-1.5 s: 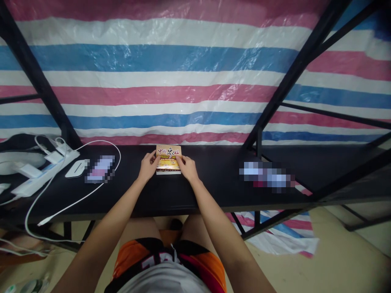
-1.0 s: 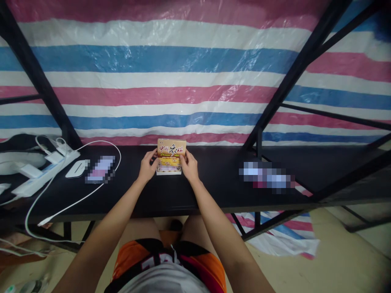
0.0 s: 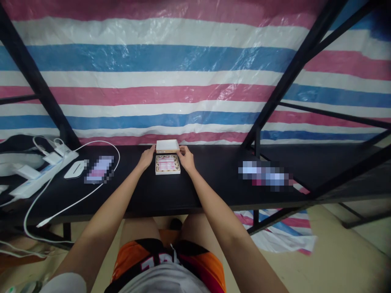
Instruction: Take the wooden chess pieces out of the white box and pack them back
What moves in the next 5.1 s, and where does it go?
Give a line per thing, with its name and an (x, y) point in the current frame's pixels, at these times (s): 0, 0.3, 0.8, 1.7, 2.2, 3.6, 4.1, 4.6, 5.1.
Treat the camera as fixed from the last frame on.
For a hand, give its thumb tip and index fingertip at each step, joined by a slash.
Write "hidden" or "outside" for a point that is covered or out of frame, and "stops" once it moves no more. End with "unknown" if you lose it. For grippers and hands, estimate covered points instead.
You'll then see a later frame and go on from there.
folded pink and white chessboard sheet: (167, 164) (167, 164) (167, 164) (186, 161) (183, 158) (181, 152) stops
left hand: (154, 145)/(158, 150) (159, 144)/(159, 152) (157, 152)/(157, 156) (153, 162)/(155, 161) (154, 162)/(156, 162) stops
right hand: (177, 151)/(178, 147) (176, 149)/(175, 152) (177, 151)/(178, 149) (193, 159)/(195, 151) (184, 163)/(182, 162) (178, 157)/(175, 155) (176, 156)/(174, 156) stops

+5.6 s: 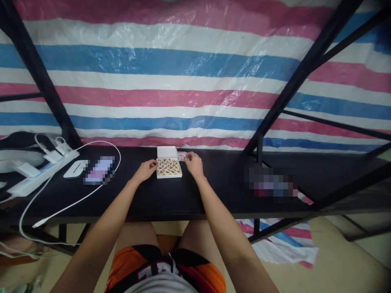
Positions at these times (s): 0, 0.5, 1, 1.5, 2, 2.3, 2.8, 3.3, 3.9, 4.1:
round wooden chess piece: hidden hidden (177, 163) (179, 163) (189, 163) (187, 163) (185, 163) (185, 161) hidden hidden
right hand: (186, 158)/(186, 156) (183, 166)/(178, 163) (177, 164)/(175, 161) (179, 164)/(180, 162) (190, 164)/(190, 161) (185, 166)/(187, 164) (183, 165)/(184, 163) (185, 165)/(183, 159) (177, 169)/(176, 166) (178, 168)/(177, 165)

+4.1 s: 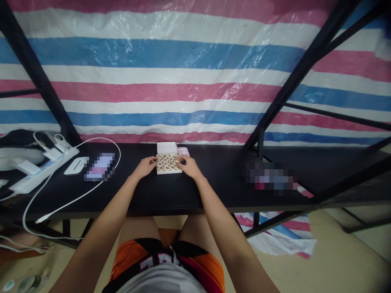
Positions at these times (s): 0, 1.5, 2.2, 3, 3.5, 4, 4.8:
round wooden chess piece: (177, 162) (185, 159) (184, 159) (190, 158) stops
right hand: (177, 163)/(176, 161) (185, 159)/(183, 157) (184, 159)/(185, 159) (194, 158)/(189, 152) (199, 160)/(203, 154) (198, 161)/(201, 156) (197, 161)/(195, 157)

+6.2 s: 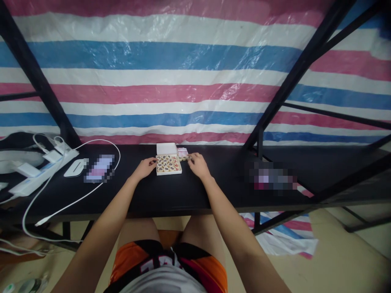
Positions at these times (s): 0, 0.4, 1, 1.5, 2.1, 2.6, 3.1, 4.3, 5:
round wooden chess piece: hidden (176, 166) (179, 165) (202, 160) (187, 163) (183, 164) hidden hidden hidden
round wooden chess piece: hidden hidden hidden hidden hidden hidden (172, 167) (186, 161) (186, 161)
right hand: (189, 160)/(187, 156) (175, 169)/(175, 168) (178, 163)/(178, 161) (203, 159)/(205, 161) (187, 163)/(189, 164) (182, 164)/(184, 164) (171, 168)/(169, 165) (184, 160)/(183, 159) (163, 171)/(167, 170)

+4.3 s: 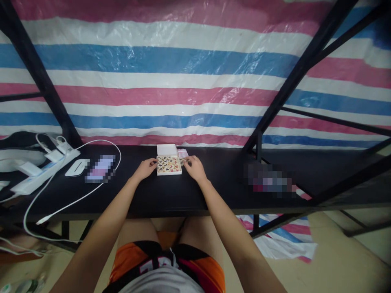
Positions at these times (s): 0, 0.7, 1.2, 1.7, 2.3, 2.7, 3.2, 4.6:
round wooden chess piece: hidden (165, 168) (194, 160) (192, 162) (189, 163) (189, 163) hidden hidden
round wooden chess piece: hidden hidden hidden (176, 163) (198, 160) (194, 164) (192, 162) hidden
left hand: (157, 164)/(159, 162) (158, 164)/(159, 162) (157, 164)/(159, 162) (155, 163)/(157, 162) (157, 163)/(158, 159) (158, 164)/(160, 164) (163, 171)/(160, 169) (165, 172)/(159, 171)
right hand: (184, 162)/(183, 160) (163, 172)/(166, 171) (194, 160)/(195, 162) (179, 163)/(178, 159) (198, 160)/(199, 159) (194, 166)/(195, 163) (193, 160)/(190, 161) (189, 167)/(187, 167)

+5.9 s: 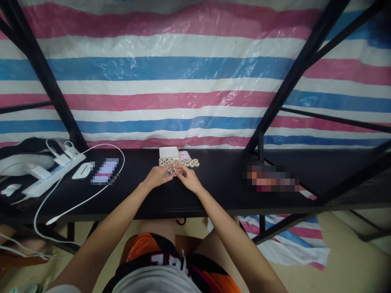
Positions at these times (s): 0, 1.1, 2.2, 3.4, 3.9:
round wooden chess piece: (173, 171) (188, 177) (190, 170) (195, 169) (191, 167)
left hand: (173, 175)/(174, 168) (162, 167)/(162, 169) (165, 170)/(163, 169) (164, 166)/(164, 164) (170, 169)/(169, 168)
right hand: (176, 173)/(174, 170) (188, 181)/(186, 179) (192, 176)/(188, 169) (198, 174)/(197, 170) (190, 172)/(188, 165)

